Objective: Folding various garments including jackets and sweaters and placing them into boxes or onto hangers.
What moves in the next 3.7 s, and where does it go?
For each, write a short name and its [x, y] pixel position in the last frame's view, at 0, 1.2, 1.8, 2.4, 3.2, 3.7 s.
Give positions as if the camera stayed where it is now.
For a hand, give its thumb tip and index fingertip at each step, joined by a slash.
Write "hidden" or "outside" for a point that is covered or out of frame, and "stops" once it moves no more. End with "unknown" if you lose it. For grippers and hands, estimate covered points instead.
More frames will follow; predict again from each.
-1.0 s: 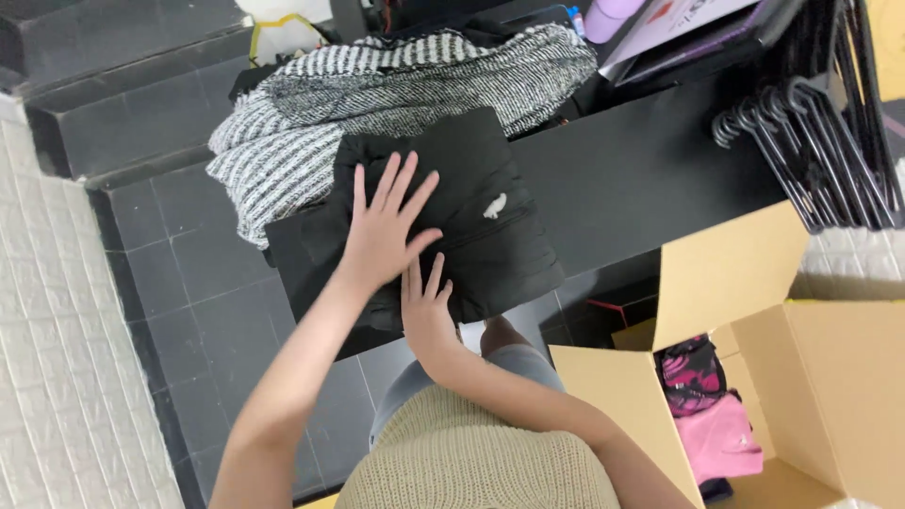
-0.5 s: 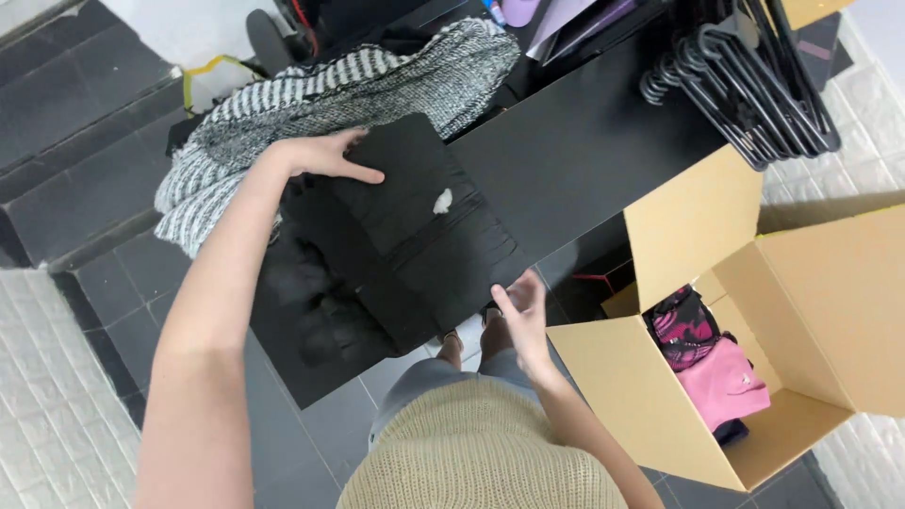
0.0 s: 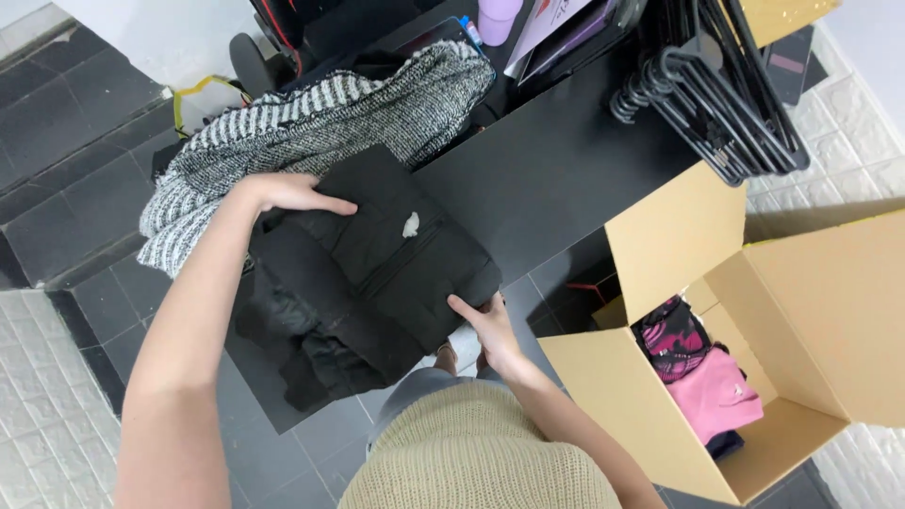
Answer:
black quilted zip jacket: [371, 276] [484, 208] [486, 198] [486, 198] [482, 232] [583, 326]
left hand: [368, 216]/[336, 204] [419, 246]/[434, 239] [505, 245]/[484, 186] [499, 243]/[479, 190] [430, 195]/[407, 219] [571, 324]/[554, 278]
right hand: [443, 293]/[482, 278] [554, 256]/[540, 252] [506, 253]/[506, 185] [505, 248]/[502, 186] [551, 233]/[560, 230] [604, 360]/[638, 342]

